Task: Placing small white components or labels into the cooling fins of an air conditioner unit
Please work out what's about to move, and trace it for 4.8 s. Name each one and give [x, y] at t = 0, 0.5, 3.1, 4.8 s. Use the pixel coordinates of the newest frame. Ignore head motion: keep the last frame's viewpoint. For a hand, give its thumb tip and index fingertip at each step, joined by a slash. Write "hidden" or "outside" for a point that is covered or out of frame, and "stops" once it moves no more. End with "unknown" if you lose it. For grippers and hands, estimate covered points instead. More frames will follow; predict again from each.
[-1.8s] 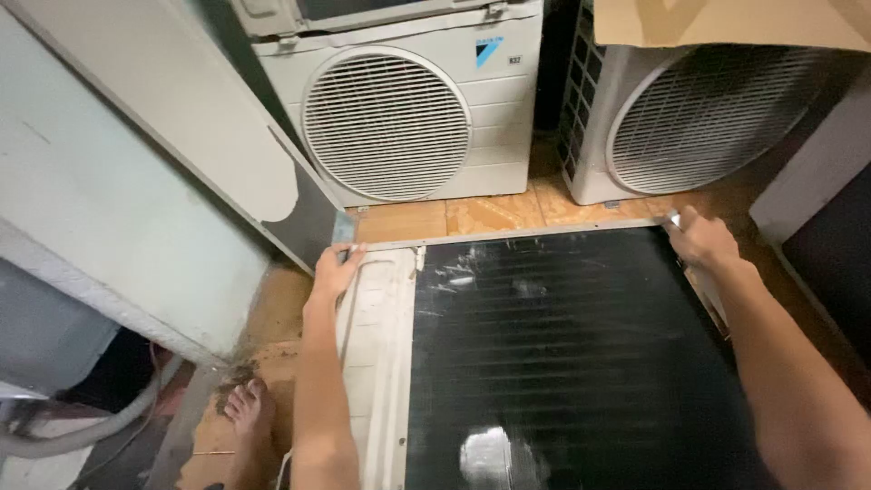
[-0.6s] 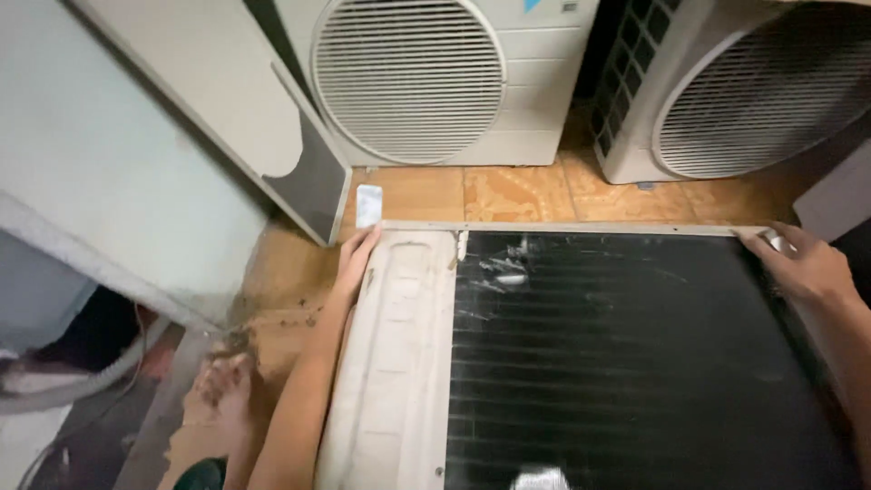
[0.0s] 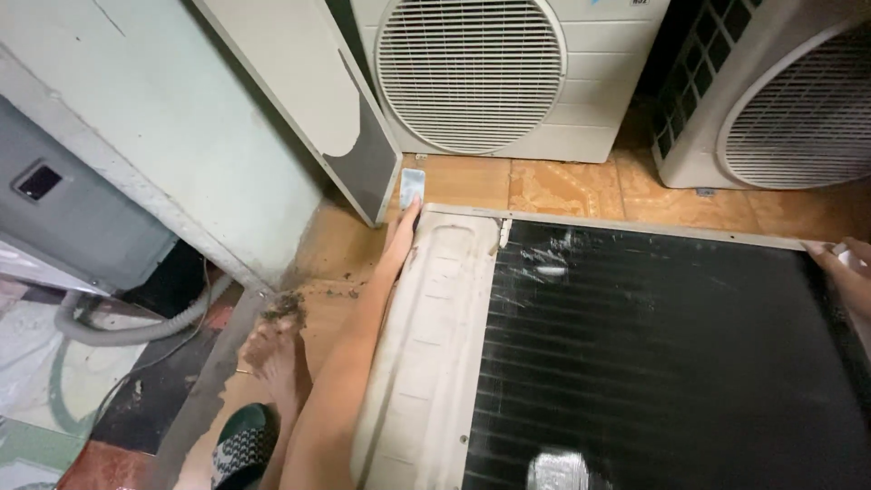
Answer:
gray metal strip with white and blue label: [844, 255] [785, 259] hidden hidden
left hand: [416, 199]/[422, 210] [400, 224]/[410, 207] [232, 363]/[211, 354] outside/[397, 394]
right hand: [815, 244]/[826, 245] [744, 261]/[756, 235] unknown

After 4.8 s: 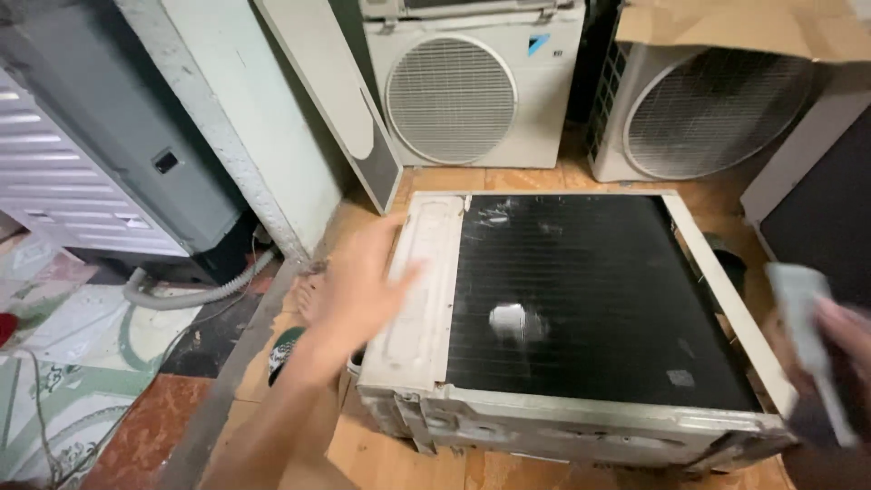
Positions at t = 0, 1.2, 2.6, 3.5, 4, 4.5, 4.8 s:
flat gray metal strip: hidden [520, 219] [494, 274] [485, 269] [497, 279] [511, 281] [513, 282]
gray metal strip with white and blue label: hidden [597, 219] [583, 289] [588, 293] [581, 284] stops
left hand: [426, 272]/[405, 221] [507, 218]/[497, 233] [515, 276]/[502, 263] [504, 276]/[500, 262] [521, 286]/[517, 281] [535, 292]/[527, 284] [535, 296]/[527, 286]

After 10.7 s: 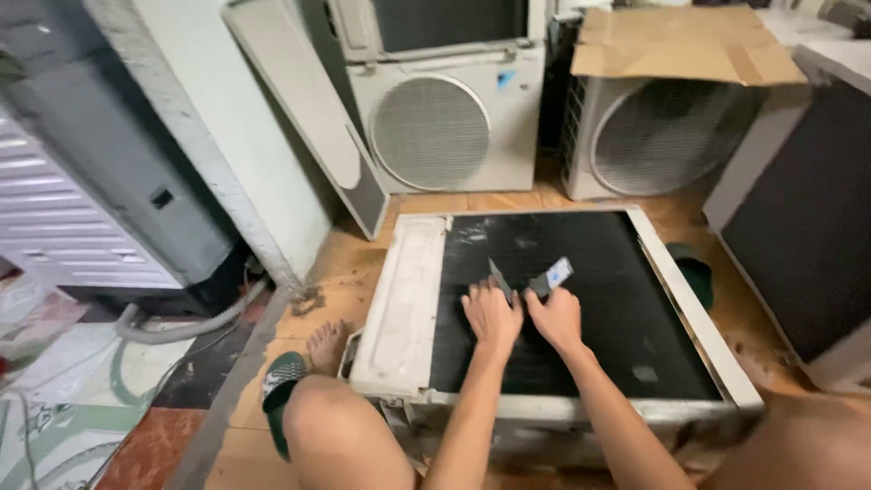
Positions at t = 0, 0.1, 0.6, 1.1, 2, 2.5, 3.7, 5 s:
flat gray metal strip: [499, 280] [499, 274] [503, 277] [494, 279] [448, 207] [463, 205] [466, 205] [474, 197]
gray metal strip with white and blue label: [550, 279] [548, 271] [546, 276] [550, 273] [555, 216] [531, 207] [530, 201] [513, 200]
left hand: [514, 291]/[495, 278] [513, 289]/[499, 280] [513, 289]/[506, 284] [507, 283]/[502, 284] [472, 208]/[460, 217] [478, 206]/[477, 223] [474, 204]/[475, 208] [481, 199]/[473, 214]
right hand: [529, 287]/[540, 306] [528, 287]/[539, 305] [525, 288]/[540, 309] [534, 284]/[542, 308] [540, 220]/[541, 232] [525, 208]/[527, 217] [521, 208]/[517, 219] [502, 207]/[501, 217]

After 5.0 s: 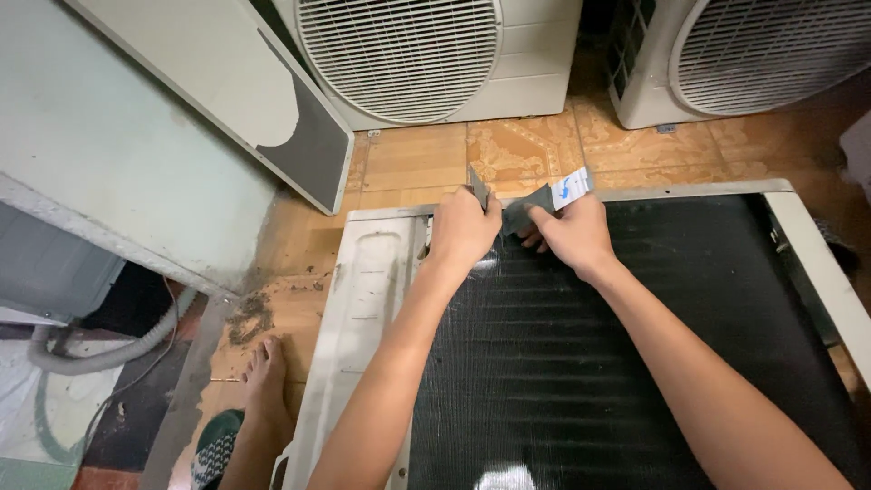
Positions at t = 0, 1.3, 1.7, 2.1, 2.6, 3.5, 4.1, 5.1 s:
gray metal strip with white and blue label: [548, 199] [557, 193] [564, 197] [564, 198] [565, 199] [558, 199] [572, 198] [574, 200]
right hand: [529, 213]/[528, 228] [543, 200]/[540, 213] [549, 207]/[545, 217] [549, 209]/[541, 220] [550, 210]/[542, 219] [543, 213]/[538, 227] [560, 204]/[555, 211] [561, 206]/[556, 217]

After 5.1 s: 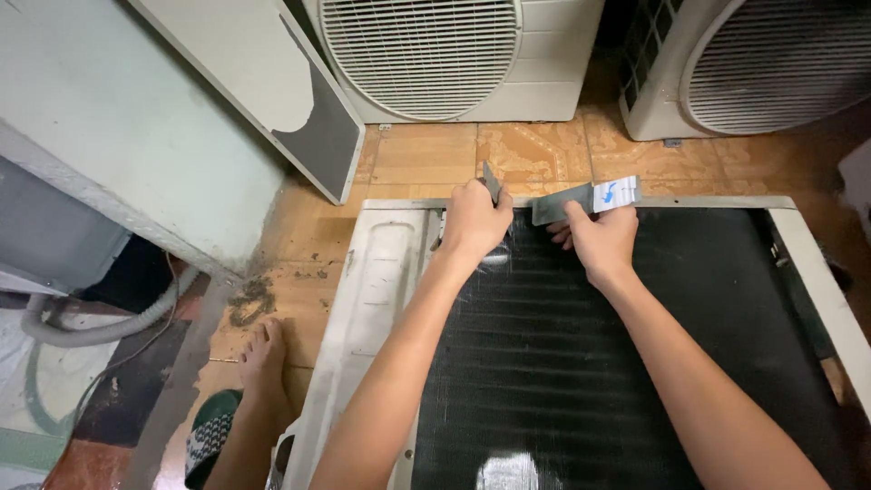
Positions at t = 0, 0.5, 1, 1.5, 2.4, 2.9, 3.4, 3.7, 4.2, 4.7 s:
right hand: [573, 205]/[566, 215] [571, 208]/[564, 216] [571, 210]/[562, 218] [570, 209]/[563, 218] [560, 212]/[556, 224] stops

